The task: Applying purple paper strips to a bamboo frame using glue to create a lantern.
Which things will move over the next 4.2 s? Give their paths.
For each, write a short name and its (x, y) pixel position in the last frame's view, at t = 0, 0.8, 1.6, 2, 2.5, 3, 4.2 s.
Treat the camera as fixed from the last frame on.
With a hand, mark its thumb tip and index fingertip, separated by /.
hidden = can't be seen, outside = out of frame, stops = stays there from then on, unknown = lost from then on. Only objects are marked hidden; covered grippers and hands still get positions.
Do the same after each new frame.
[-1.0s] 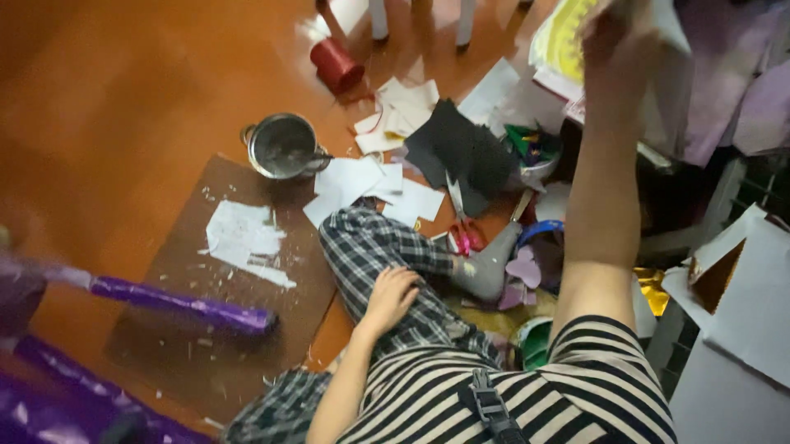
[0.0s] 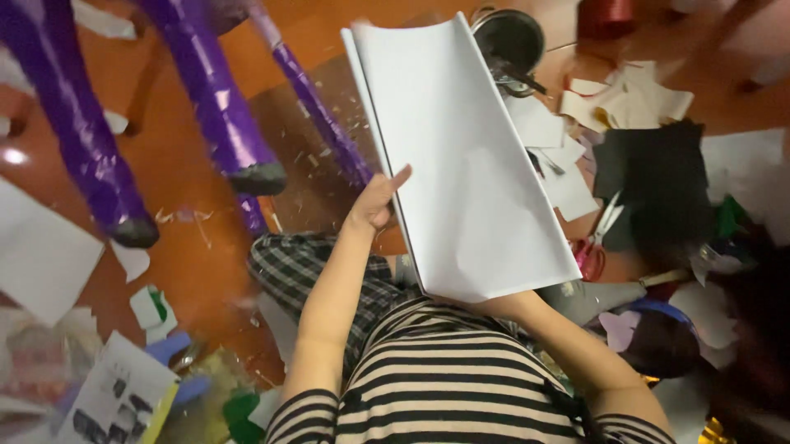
folded stack of white-backed purple paper: (459, 160) (251, 228) (254, 249) (264, 246) stops
left hand: (411, 170)/(415, 169) (255, 247)/(253, 245) (236, 253)/(237, 248) (235, 253)/(237, 249) (231, 251)/(236, 249) (224, 254)/(235, 254) (223, 255)/(235, 259)
right hand: (439, 296)/(438, 270) (379, 272)/(374, 266) (358, 288)/(345, 281) (354, 287)/(337, 285) (345, 293)/(338, 280) (352, 289)/(351, 279) (353, 288)/(341, 285)

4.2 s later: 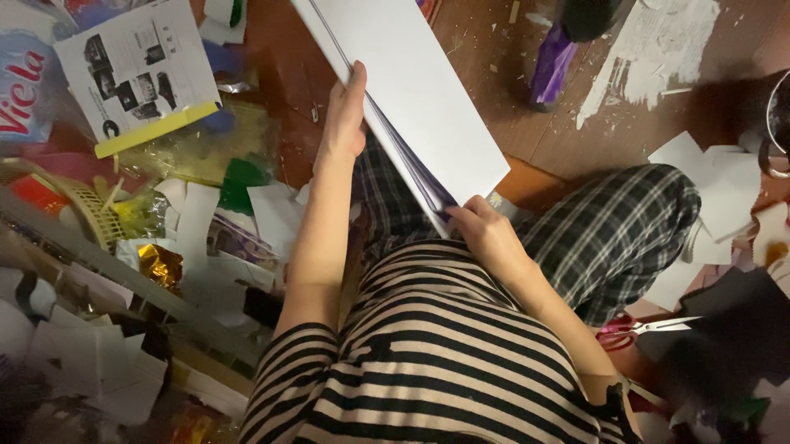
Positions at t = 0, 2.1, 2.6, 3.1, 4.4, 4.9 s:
folded stack of white-backed purple paper: (410, 105) (491, 183) (458, 127) (429, 77) hidden (401, 186)
purple paper horse lantern frame: (574, 25) (574, 25) (574, 25) (574, 25) outside outside
right hand: (456, 225)/(448, 213) (788, 435)/(785, 399) outside outside unknown

